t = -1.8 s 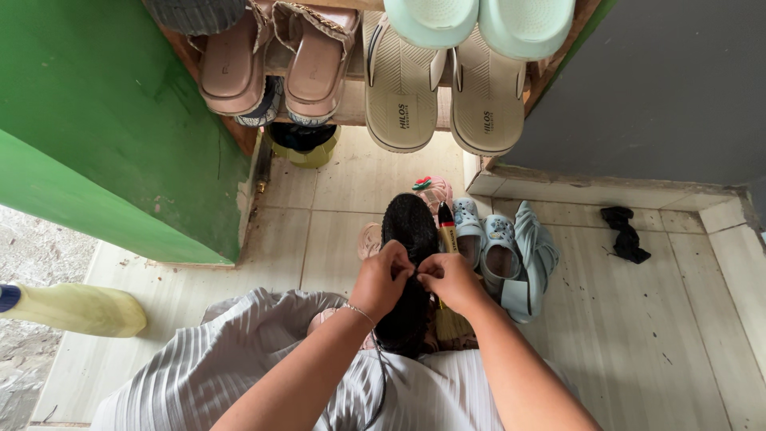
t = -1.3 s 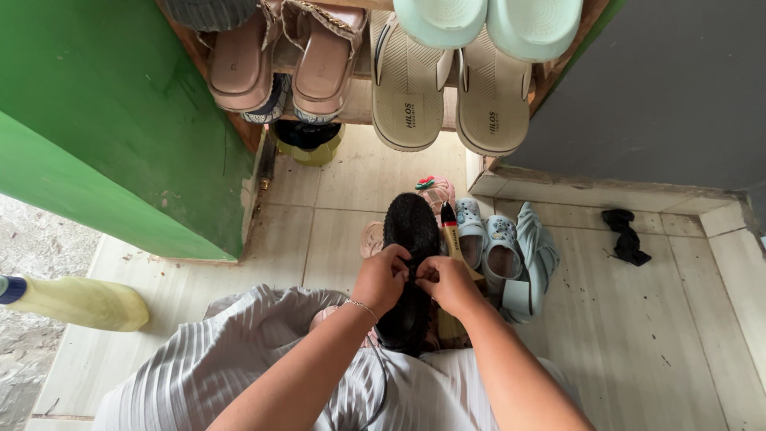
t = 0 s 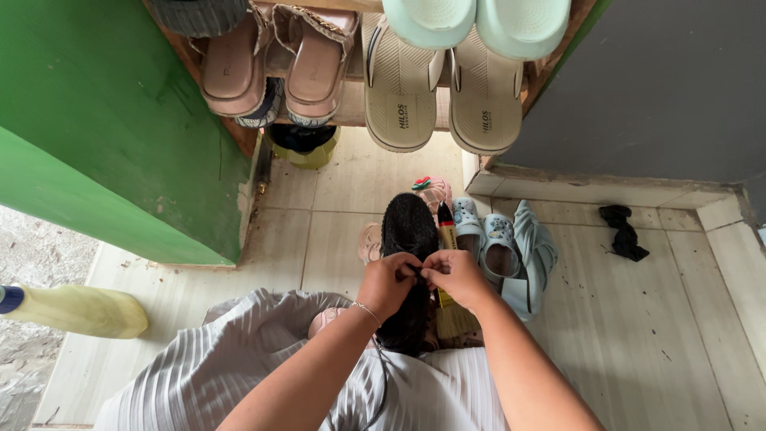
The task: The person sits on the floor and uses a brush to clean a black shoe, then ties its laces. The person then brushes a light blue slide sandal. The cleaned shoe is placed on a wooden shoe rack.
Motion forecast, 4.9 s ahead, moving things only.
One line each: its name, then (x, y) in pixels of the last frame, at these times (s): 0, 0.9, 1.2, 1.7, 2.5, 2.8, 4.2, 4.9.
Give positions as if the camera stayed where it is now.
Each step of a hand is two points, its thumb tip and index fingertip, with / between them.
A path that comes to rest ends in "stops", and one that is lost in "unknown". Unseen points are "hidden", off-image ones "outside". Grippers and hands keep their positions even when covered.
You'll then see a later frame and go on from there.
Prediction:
left hand: (412, 278)/(416, 263) (408, 279)/(417, 266) (410, 276)/(415, 265) (407, 279)/(417, 265) (403, 277)/(416, 264) (406, 279)/(415, 265) (406, 283)/(402, 235) (357, 279)/(356, 272)
right hand: (421, 274)/(422, 271) (424, 276)/(426, 271) (421, 279)/(423, 275) (419, 281)/(423, 273) (419, 277)/(417, 271) (418, 274)/(418, 270) (493, 224)/(498, 224) (647, 273)/(651, 267)

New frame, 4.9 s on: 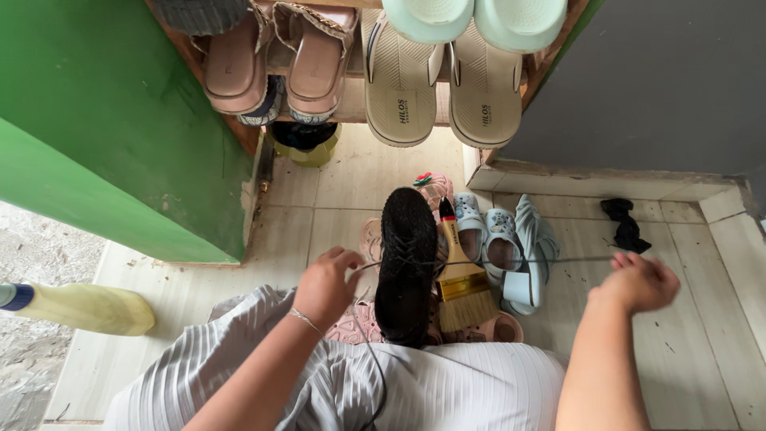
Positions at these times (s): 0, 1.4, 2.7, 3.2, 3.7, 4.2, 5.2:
black lace-up sneaker: (406, 266) (399, 321) (407, 261) stops
left hand: (361, 273)/(360, 267) (410, 232)/(424, 215) (433, 248)/(438, 237) (334, 225)/(334, 219) (263, 264)/(262, 262) (387, 275)/(390, 258) (401, 259)/(407, 253)
right hand: (647, 265)/(651, 260) (484, 331)/(490, 326) (438, 241)/(432, 244) (503, 245)/(502, 246) (531, 260)/(533, 264) (429, 267)/(423, 255) (453, 267)/(448, 259)

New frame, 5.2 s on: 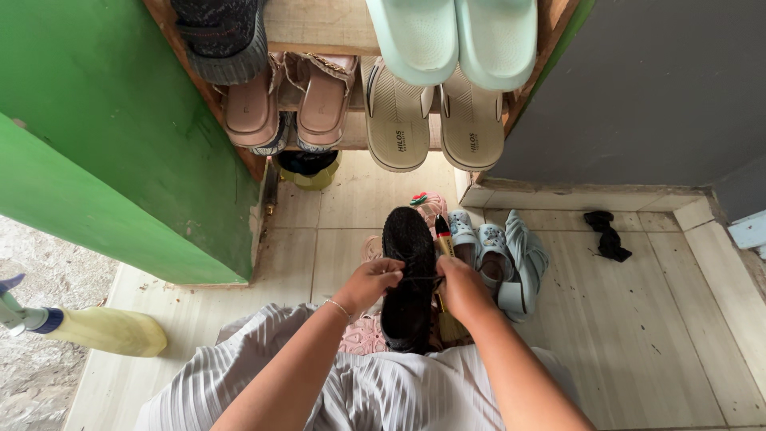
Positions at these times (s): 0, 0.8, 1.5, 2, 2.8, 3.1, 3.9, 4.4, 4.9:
left hand: (399, 275)/(404, 269) (416, 276)/(416, 266) (412, 261)/(406, 284) (407, 255)/(405, 253) (409, 279)/(413, 273) (405, 278)/(409, 276) (368, 274)/(364, 271) (353, 275)/(349, 278) (359, 286)/(348, 284)
right hand: (447, 280)/(442, 272) (410, 275)/(411, 264) (418, 266)/(417, 259) (417, 271)/(418, 268) (413, 278)/(419, 267) (425, 270)/(424, 264) (448, 265)/(453, 266) (463, 266)/(470, 266) (472, 263)/(476, 258)

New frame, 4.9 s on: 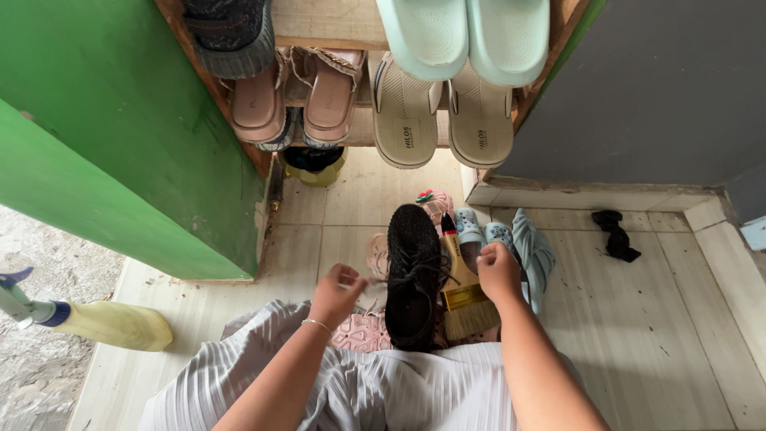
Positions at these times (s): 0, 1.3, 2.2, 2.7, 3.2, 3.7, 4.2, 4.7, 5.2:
black lace-up sneaker: (413, 277) (383, 267) (388, 277) (394, 272) (406, 274) (397, 285) (401, 294) (330, 260) (281, 241)
wide yellow paintbrush: (462, 285) (416, 284) (460, 239) (485, 238) (462, 234) (457, 239) (434, 239) (480, 232) (28, 254)
left hand: (365, 281)/(355, 278) (373, 323)/(364, 295) (375, 339)/(379, 338) (382, 344)/(391, 342) (401, 327)/(390, 305) (386, 323)/(388, 304) (390, 361)/(396, 340) (290, 237)/(303, 245) (250, 245)/(259, 234)
right hand: (480, 259)/(484, 254) (426, 282)/(435, 252) (479, 233)/(498, 222) (494, 235)/(524, 230) (474, 236)/(501, 222) (468, 237)/(494, 217) (449, 240)/(468, 221) (483, 230)/(514, 225) (369, 224)/(387, 200)

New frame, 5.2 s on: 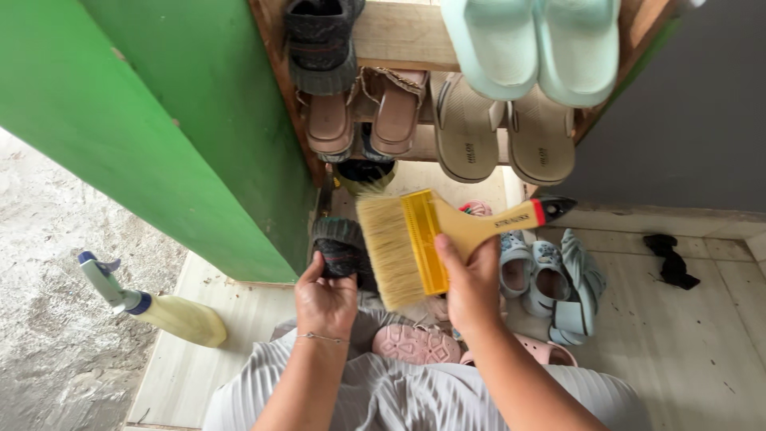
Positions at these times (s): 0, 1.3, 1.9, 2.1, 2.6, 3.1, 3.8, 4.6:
black lace-up sneaker: (341, 251) (356, 273) (381, 323) (375, 318) (377, 314) (408, 318) (444, 309) (426, 307)
wide yellow paintbrush: (449, 233) (439, 268) (432, 272) (447, 266) (427, 266) (513, 254) (524, 257) (568, 263)
left hand: (315, 253)/(322, 243) (327, 263)/(341, 261) (358, 365)/(377, 326) (341, 365)/(363, 337) (342, 355)/(369, 347) (369, 393)/(374, 390) (392, 360)/(400, 358) (385, 379)/(393, 371)
right hand: (443, 239)/(459, 217) (423, 273)/(448, 265) (422, 280)/(438, 258) (439, 271)/(449, 256) (417, 273)/(428, 249) (501, 268)/(514, 245) (504, 264)/(522, 250) (546, 267)/(572, 257)

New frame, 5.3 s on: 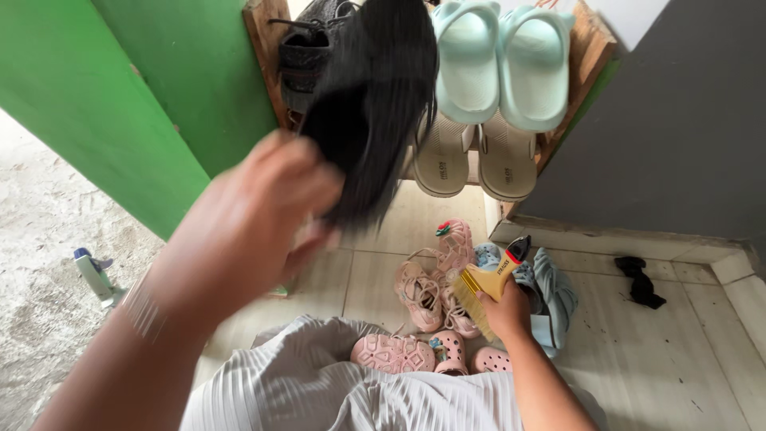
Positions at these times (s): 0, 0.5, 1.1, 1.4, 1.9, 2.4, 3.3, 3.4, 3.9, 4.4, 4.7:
black lace-up sneaker: (365, 108) (380, 38) (396, 48) (396, 51) (405, 92) stops
wide yellow paintbrush: (491, 285) (485, 285) (483, 285) (484, 285) (554, 291) (537, 296) (646, 290) (647, 291) (580, 282) (437, 303) (502, 286)
light blue strappy heeled sandal: (552, 299) (552, 299) (552, 299) (552, 299) (552, 299) (552, 299) (551, 287) (540, 283) (414, 299) (408, 287) (398, 315)
left hand: (327, 236)/(323, 202) (384, 98)/(396, 46) (386, 109)/(395, 50) (393, 106)/(388, 32) (399, 295)/(403, 279) (442, 362)/(447, 338) (554, 312)/(533, 302) (532, 306)/(518, 291) (392, 335)/(391, 316) (387, 333)/(381, 317) (378, 345)/(367, 326)
right hand: (478, 291)/(494, 274) (475, 294)/(487, 282) (474, 293)/(487, 280) (474, 293)/(486, 281) (528, 287)/(544, 280) (514, 290)/(535, 286) (619, 276)/(652, 281) (619, 278)/(653, 282) (552, 278)/(571, 273) (425, 315)/(439, 299) (474, 289)/(493, 280)

